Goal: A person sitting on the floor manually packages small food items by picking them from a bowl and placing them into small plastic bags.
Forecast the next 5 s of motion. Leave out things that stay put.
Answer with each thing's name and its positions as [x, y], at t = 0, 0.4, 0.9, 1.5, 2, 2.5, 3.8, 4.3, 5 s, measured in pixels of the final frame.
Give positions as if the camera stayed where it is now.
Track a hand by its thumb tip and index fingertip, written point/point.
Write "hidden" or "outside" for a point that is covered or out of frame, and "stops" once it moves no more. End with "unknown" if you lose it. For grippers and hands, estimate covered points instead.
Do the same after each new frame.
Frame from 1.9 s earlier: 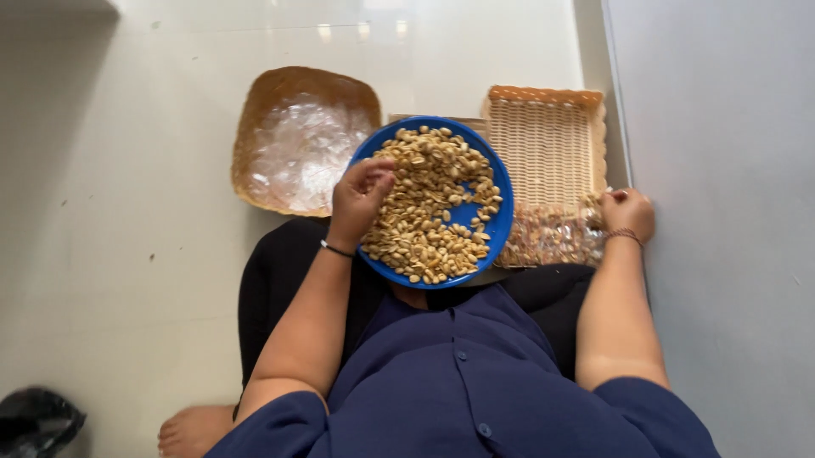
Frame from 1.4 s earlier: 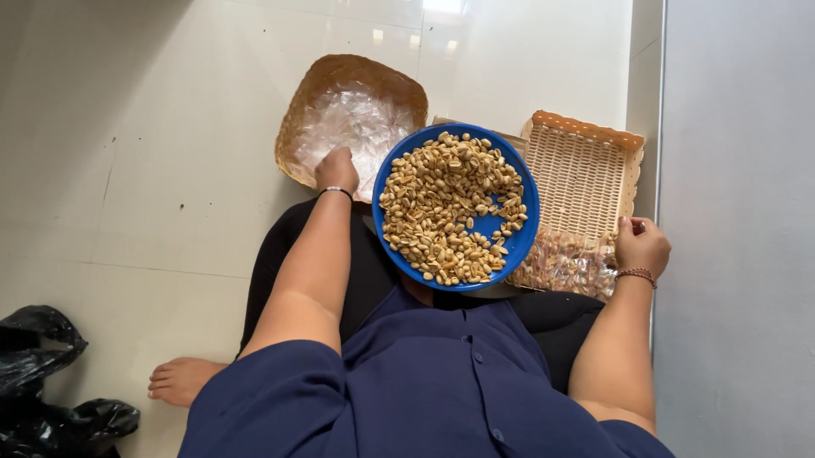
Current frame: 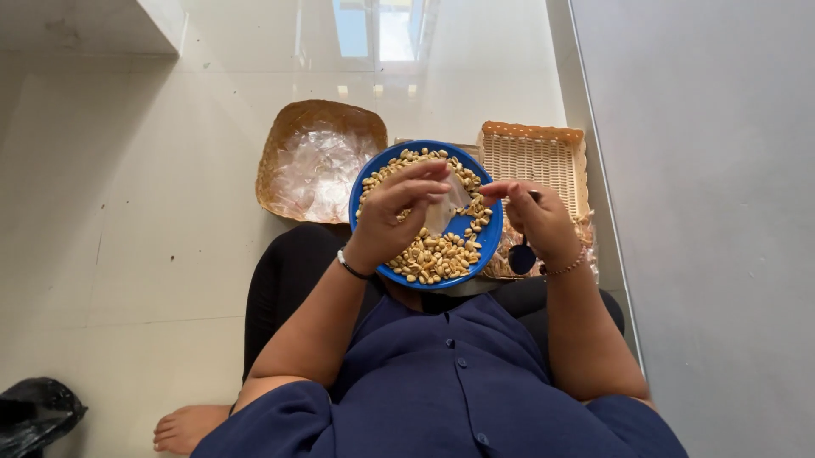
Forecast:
small clear plastic bag: [444, 204] [455, 218] [453, 224] [453, 226] [455, 228] [456, 225] [424, 213] [424, 211] [441, 219]
metal spoon: [525, 237] [507, 211] [498, 229] [540, 229] [542, 229] [542, 224] [505, 208] [483, 227] [514, 213]
left hand: [428, 197]/[447, 187] [445, 217]/[457, 190] [472, 237]/[468, 218] [464, 237]/[473, 205] [464, 238]/[470, 207] [468, 235]/[461, 230] [444, 211]/[434, 211] [439, 208]/[430, 210] [444, 220]/[438, 217]
right hand: [518, 181]/[489, 187] [473, 210]/[470, 208] [471, 217]/[462, 212] [463, 230]/[458, 224] [466, 228]/[458, 225] [467, 232]/[464, 240] [538, 190]/[523, 201] [514, 201]/[488, 219] [574, 185]/[532, 203]

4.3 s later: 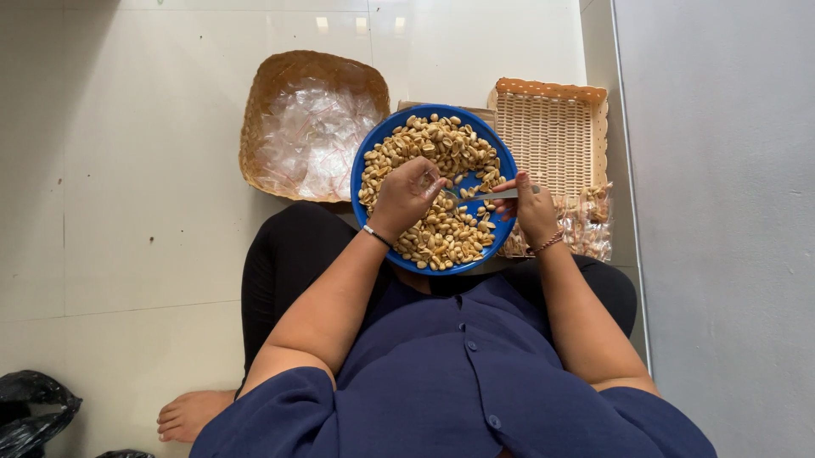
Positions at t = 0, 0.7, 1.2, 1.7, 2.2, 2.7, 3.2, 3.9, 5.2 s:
small clear plastic bag: [429, 183] [447, 190] [454, 197] [459, 195] [450, 195] [444, 193] [447, 196] [449, 191] [456, 194]
metal spoon: [490, 196] [529, 185] [512, 196] [518, 192] [504, 199] [527, 194] [506, 203] [531, 185] [499, 198]
left hand: [446, 180]/[436, 182] [449, 191]/[444, 187] [455, 205]/[455, 193] [459, 208]/[458, 193] [465, 200]/[462, 192] [469, 199]/[454, 195] [474, 203]/[453, 198] [459, 196]/[449, 190] [461, 199]/[459, 190]
right hand: [526, 169]/[497, 187] [600, 156]/[549, 174] [511, 180]/[519, 192] [525, 171]/[538, 192] [514, 188]/[523, 196] [561, 170]/[551, 187] [538, 179]/[519, 195] [579, 154]/[561, 177] [508, 183]/[509, 197]

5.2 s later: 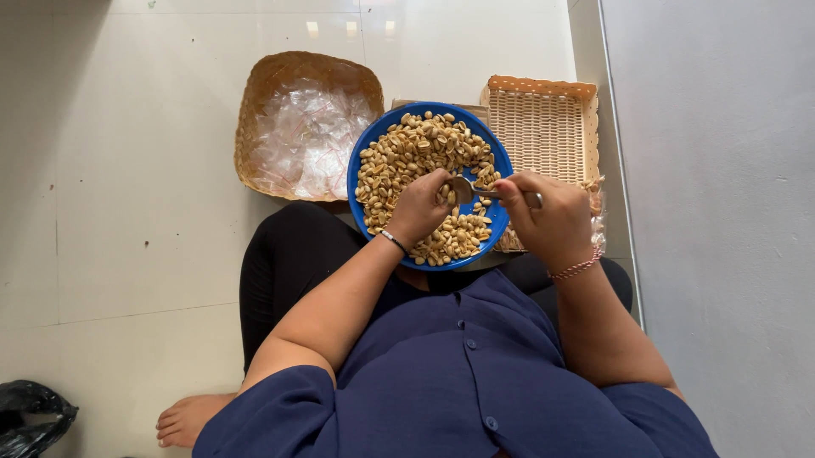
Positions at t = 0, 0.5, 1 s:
right hand: [499, 179]/[501, 193] [521, 183]/[517, 195] [493, 191]/[494, 194]

